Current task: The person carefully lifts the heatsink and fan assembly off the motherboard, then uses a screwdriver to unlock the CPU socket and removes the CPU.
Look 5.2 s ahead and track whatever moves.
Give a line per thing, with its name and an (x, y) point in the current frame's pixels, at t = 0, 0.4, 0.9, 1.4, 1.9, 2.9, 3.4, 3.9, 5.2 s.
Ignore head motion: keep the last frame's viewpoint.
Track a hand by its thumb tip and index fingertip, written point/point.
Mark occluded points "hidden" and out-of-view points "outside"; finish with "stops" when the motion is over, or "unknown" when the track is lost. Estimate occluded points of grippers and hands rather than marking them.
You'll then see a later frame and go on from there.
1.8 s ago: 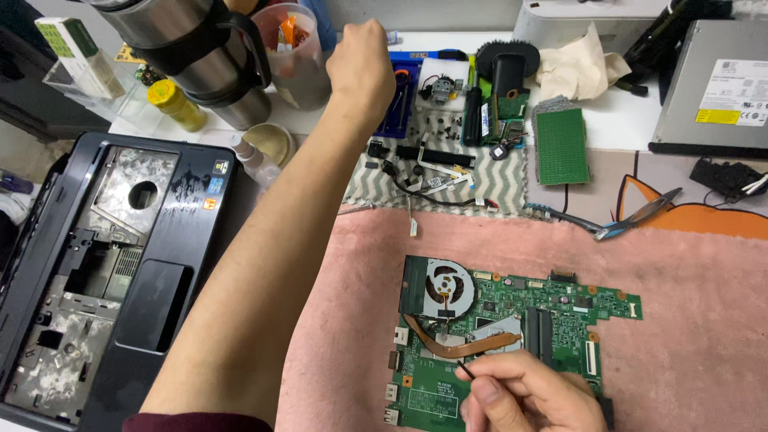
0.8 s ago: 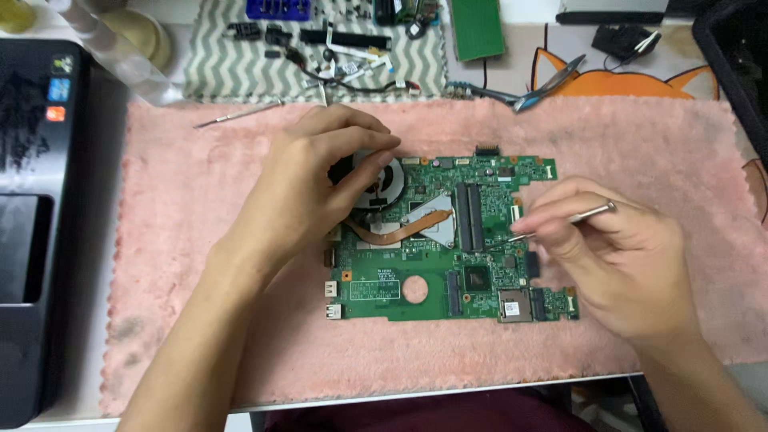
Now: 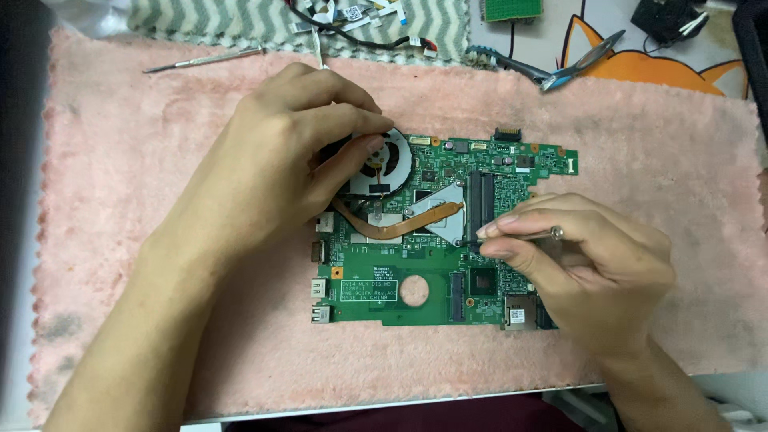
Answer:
small silver precision screwdriver: (528, 235) (515, 251) (513, 247) (502, 245) (500, 246) (495, 246) (533, 206) (513, 164) (485, 179)
left hand: (380, 142)/(391, 135) (385, 151)/(391, 149) (382, 152)/(389, 150) (429, 274)/(427, 167) (455, 261)/(448, 170) (394, 267)/(423, 118) (393, 268)/(416, 125) (396, 274)/(420, 142) (400, 272)/(421, 153)
right hand: (482, 246)/(508, 226) (478, 251)/(497, 240) (509, 251)/(507, 210) (497, 251)/(522, 238) (495, 252)/(501, 240) (503, 256)/(509, 250) (534, 218)/(540, 185) (503, 171)/(538, 149) (480, 179)/(496, 157)

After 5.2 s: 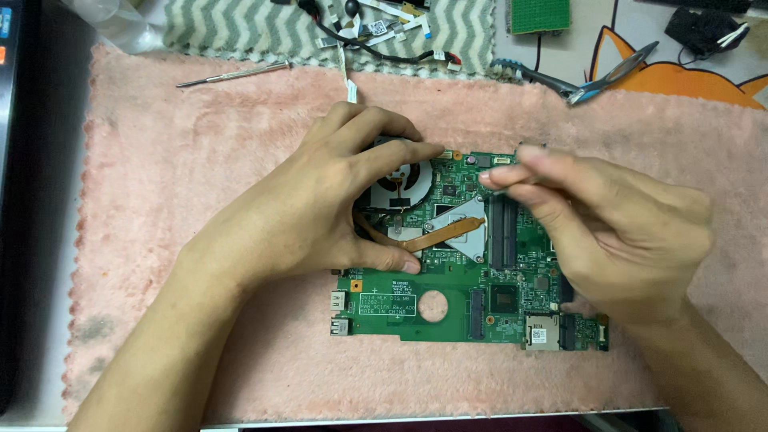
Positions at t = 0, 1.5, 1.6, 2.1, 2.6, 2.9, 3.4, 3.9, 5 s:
small silver precision screwdriver: (510, 187) (475, 221) (467, 219) (443, 223) (449, 223) (457, 226) (449, 224) (439, 222) (461, 230)
left hand: (420, 279)/(444, 159) (409, 279)/(439, 133) (408, 280)/(439, 135) (408, 281)/(438, 136) (401, 282)/(435, 132) (409, 280)/(435, 126) (408, 262)/(424, 125) (393, 279)/(427, 134) (420, 272)/(452, 146)
right hand: (505, 187)/(521, 165) (471, 224)/(498, 207) (459, 226)/(482, 208) (454, 224)/(460, 207) (454, 234)/(448, 206) (452, 222)/(463, 198) (441, 245)/(448, 210) (455, 216)/(440, 197) (465, 222)/(461, 197)

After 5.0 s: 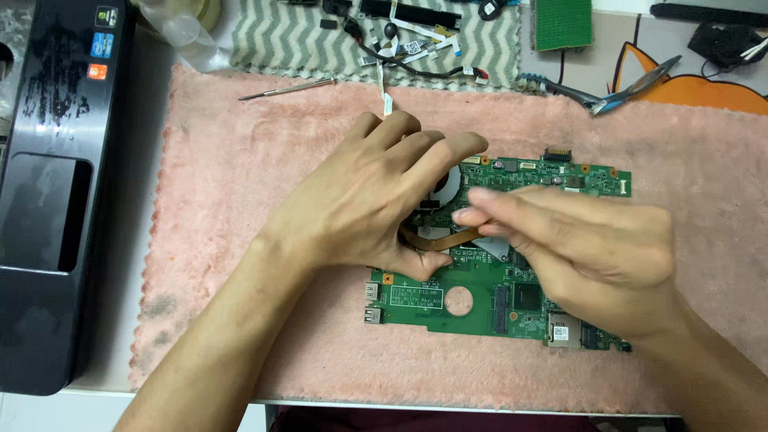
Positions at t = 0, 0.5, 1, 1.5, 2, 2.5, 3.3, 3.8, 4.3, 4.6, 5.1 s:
small silver precision screwdriver: (486, 224) (490, 232) (505, 225) (566, 258) (558, 265) (543, 259) (536, 253) hidden hidden hidden hidden
left hand: (447, 268)/(479, 151) (447, 267)/(468, 156) (442, 269)/(467, 156) (440, 277)/(461, 146) (421, 260)/(429, 139) (418, 272)/(447, 144) (437, 281)/(464, 149) (440, 283)/(467, 157) stops
right hand: (490, 218)/(487, 194) (467, 236)/(477, 211) (512, 225)/(491, 214) (563, 252)/(581, 246) (538, 275)/(569, 280) (606, 273)/(574, 291) (540, 304)/(604, 275) (582, 242)/(585, 285) (518, 293)/(595, 276) (588, 242)/(588, 294) (540, 278)/(573, 274)

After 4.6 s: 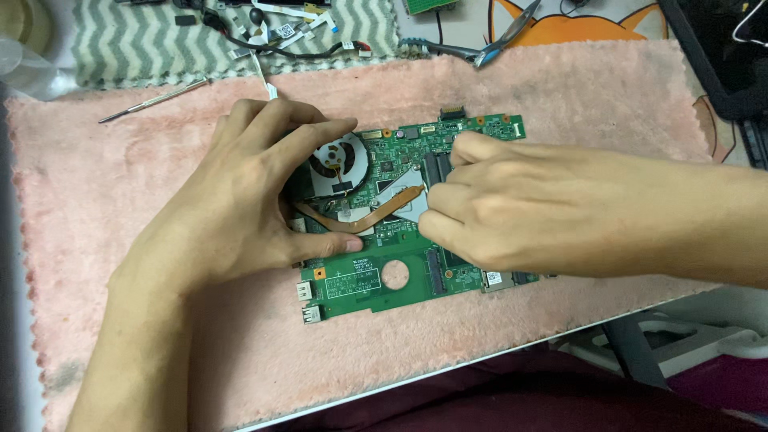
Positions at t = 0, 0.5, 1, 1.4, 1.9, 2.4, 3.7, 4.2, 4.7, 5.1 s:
small silver precision screwdriver: hidden hidden hidden hidden hidden (432, 211) (354, 184) (348, 197) (324, 192) (318, 182)
left hand: (360, 261)/(355, 129) (359, 263)/(354, 131) (362, 262)/(353, 127) (363, 261)/(354, 128) (361, 263)/(352, 131) (357, 249)/(348, 114) (355, 243)/(339, 129) stops
right hand: (486, 192)/(495, 240) (453, 238)/(481, 225) (451, 203)/(490, 233) (465, 228)/(469, 223) (463, 198)/(490, 236) (474, 219)/(473, 237) (341, 200)/(342, 185) (339, 210)/(335, 199) (326, 199)/(325, 179) (343, 182)/(315, 168)

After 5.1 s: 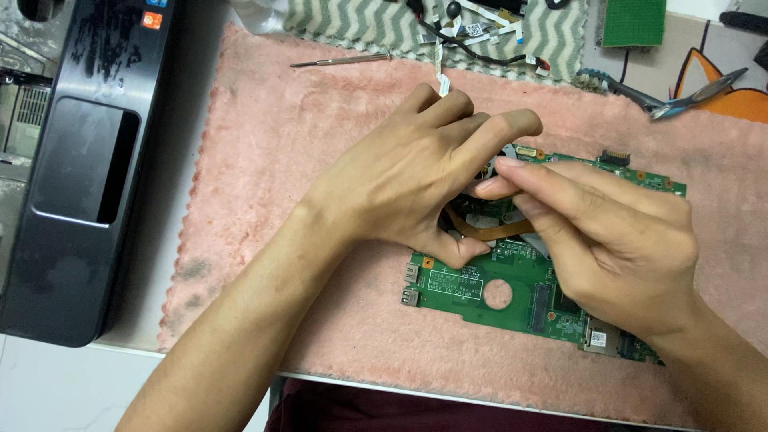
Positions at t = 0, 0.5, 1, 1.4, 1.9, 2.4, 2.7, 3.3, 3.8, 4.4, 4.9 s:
small silver precision screwdriver: (499, 182) (570, 201) (563, 213) (557, 213) (658, 172) (678, 182) (688, 179) (668, 186) (644, 144) hidden hidden
heatsink and fan assembly with copper pipe: (482, 204) (482, 204) (482, 204) (482, 204) (485, 201) (483, 198) (472, 186) (466, 171) (468, 176) (486, 177) (485, 168)
left hand: (489, 247)/(527, 137) (488, 254)/(528, 136) (490, 255)/(522, 136) (493, 256)/(527, 142) (510, 253)/(523, 145) (512, 252)/(508, 151) (495, 258)/(488, 125) (482, 231)/(467, 100) (480, 234)/(464, 100) (491, 251)/(482, 112) (487, 241)/(472, 105)
right hand: (519, 190)/(507, 169) (565, 198)/(604, 175) (546, 216)/(587, 204) (569, 210)/(572, 196) (650, 168)/(694, 154) (657, 178)/(713, 168) (692, 164)/(750, 159) (682, 144)/(703, 135) (633, 157)/(616, 138) (532, 197)/(512, 193) (475, 213)/(483, 191)

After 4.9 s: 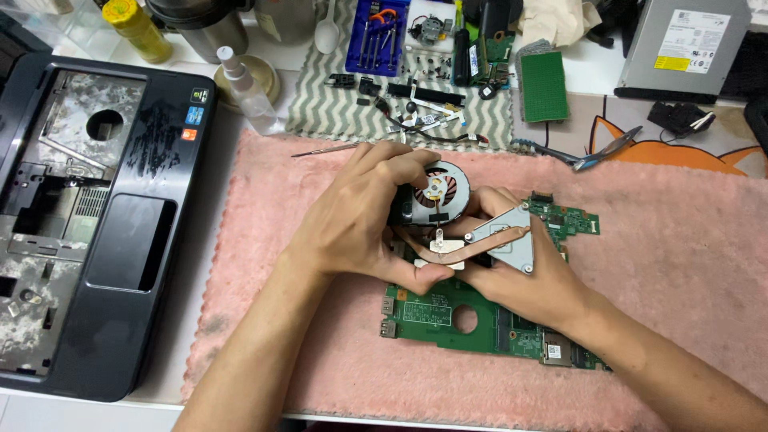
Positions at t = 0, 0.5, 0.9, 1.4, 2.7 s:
small silver precision screwdriver: hidden hidden hidden (549, 220) (571, 215)
heatsink and fan assembly with copper pipe: (446, 224) (442, 229) (427, 197) (410, 148) (498, 220)
left hand: (448, 281)/(421, 184) (444, 292)/(425, 199) (435, 264)/(388, 157) (359, 130)/(418, 142) (459, 199)/(513, 220)
right hand: (441, 260)/(446, 242) (433, 271)/(440, 241) (435, 269)/(428, 240) (533, 249)/(523, 213) (552, 229)/(533, 197)

